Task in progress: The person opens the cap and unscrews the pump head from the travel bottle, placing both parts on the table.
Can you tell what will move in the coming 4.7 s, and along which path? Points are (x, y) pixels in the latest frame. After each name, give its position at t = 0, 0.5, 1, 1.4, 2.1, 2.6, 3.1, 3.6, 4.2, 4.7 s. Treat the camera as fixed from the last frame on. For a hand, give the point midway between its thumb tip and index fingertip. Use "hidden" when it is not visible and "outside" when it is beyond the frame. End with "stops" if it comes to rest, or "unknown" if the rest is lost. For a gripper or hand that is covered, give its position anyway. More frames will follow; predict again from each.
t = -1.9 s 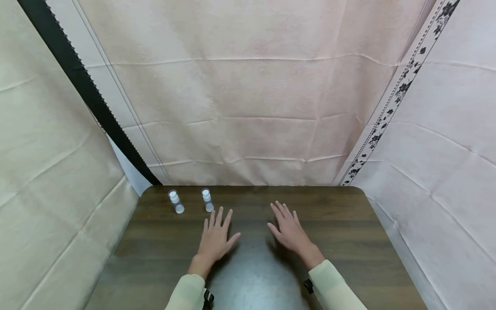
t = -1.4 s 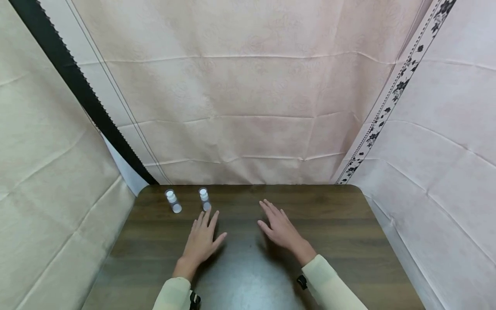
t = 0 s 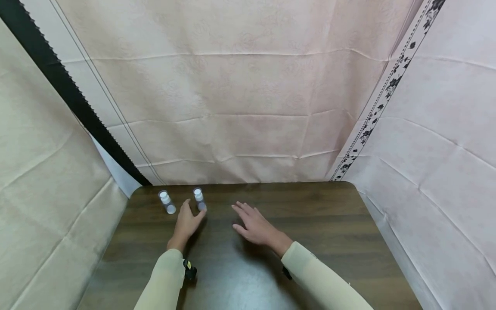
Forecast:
clear travel bottle: (201, 203) (201, 202) (200, 202) (200, 203) (203, 204) (213, 206) (222, 208) (233, 210) (245, 214) (246, 215)
white pump head: (198, 195) (199, 195) (199, 194) (198, 195) (203, 196) (214, 197) (225, 199) (240, 200) (255, 207) (258, 211)
clear plastic cap: (198, 192) (198, 191) (198, 191) (198, 192) (202, 193) (214, 194) (225, 195) (241, 197) (260, 204) (264, 209)
left hand: (195, 204) (198, 199) (199, 199) (199, 201) (204, 201) (214, 204) (225, 205) (237, 206) (248, 212) (249, 214)

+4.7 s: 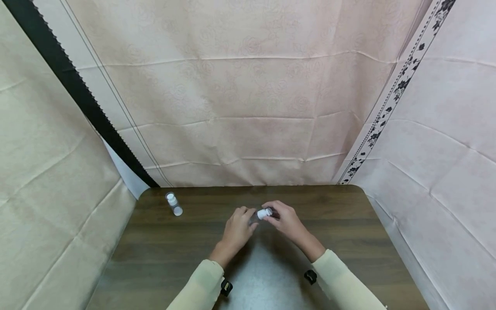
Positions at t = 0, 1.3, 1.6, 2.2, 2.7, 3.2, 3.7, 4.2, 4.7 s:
clear travel bottle: (252, 218) (253, 220) (253, 221) (241, 216) (240, 214) (236, 214) (236, 217) (238, 221) (241, 223)
white pump head: (263, 214) (265, 217) (265, 217) (253, 213) (251, 208) (245, 206) (244, 208) (245, 211) (249, 214)
left hand: (255, 217) (257, 219) (258, 219) (244, 215) (246, 211) (243, 211) (242, 213) (243, 217) (247, 220)
right hand: (261, 213) (264, 217) (264, 217) (266, 214) (267, 206) (266, 203) (265, 206) stops

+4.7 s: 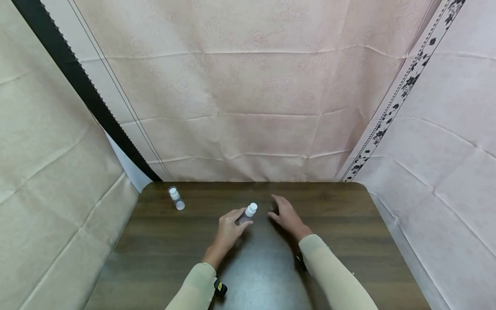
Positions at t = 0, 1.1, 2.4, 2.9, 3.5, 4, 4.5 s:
clear travel bottle: (243, 219) (254, 221) (263, 223) stops
white pump head: (251, 210) (266, 215) (277, 220) stops
left hand: (248, 216) (259, 219) (264, 222) stops
right hand: (268, 204) (275, 206) (274, 219) (272, 221) (273, 216) (272, 222) (274, 213)

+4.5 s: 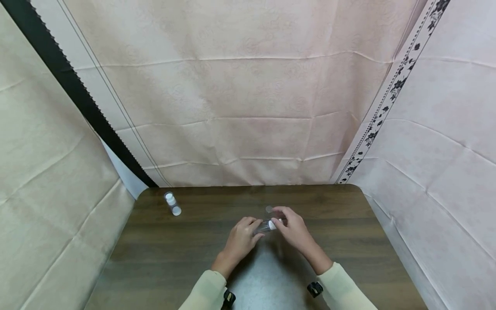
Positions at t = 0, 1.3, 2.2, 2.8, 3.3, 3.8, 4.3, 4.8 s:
clear travel bottle: (262, 228) (262, 229) (260, 227) (261, 227) (258, 227) (255, 226) stops
white pump head: (274, 224) (274, 225) (275, 220) (280, 215) (284, 209) (283, 206) (286, 210) (286, 210)
left hand: (262, 228) (262, 229) (261, 227) (261, 227) (258, 228) (255, 226) stops
right hand: (270, 216) (271, 216) (269, 219) (276, 213) (281, 205) (279, 205) (283, 209) (283, 209)

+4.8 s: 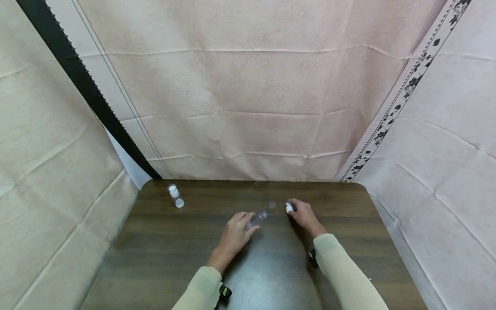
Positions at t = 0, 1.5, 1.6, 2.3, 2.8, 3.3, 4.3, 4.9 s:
clear travel bottle: (256, 220) (247, 204) (247, 204) (252, 202) stops
left hand: (255, 220) (247, 204) (247, 203) (252, 201) (252, 203) (253, 201) (234, 205) (211, 210)
right hand: (286, 206) (289, 204) (289, 205) (289, 212) (286, 214) (286, 217) (276, 212) (259, 213)

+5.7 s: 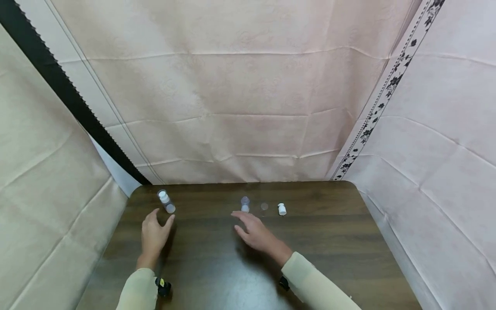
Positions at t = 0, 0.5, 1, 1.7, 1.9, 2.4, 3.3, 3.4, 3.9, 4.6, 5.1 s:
clear travel bottle with white pump: (167, 201) (167, 201) (166, 201) (165, 203) (167, 204) (178, 202) (212, 211) (216, 213) (238, 222) (257, 228) (263, 226)
left hand: (164, 212) (158, 205) (163, 203) (167, 205) (168, 205) (179, 204) (211, 212) (214, 214) (234, 223) (251, 228) (256, 226)
right hand: (231, 219) (221, 221) (216, 225) (214, 232) (217, 229) (231, 220) (251, 217) (252, 217) (259, 218) (263, 225) (268, 223)

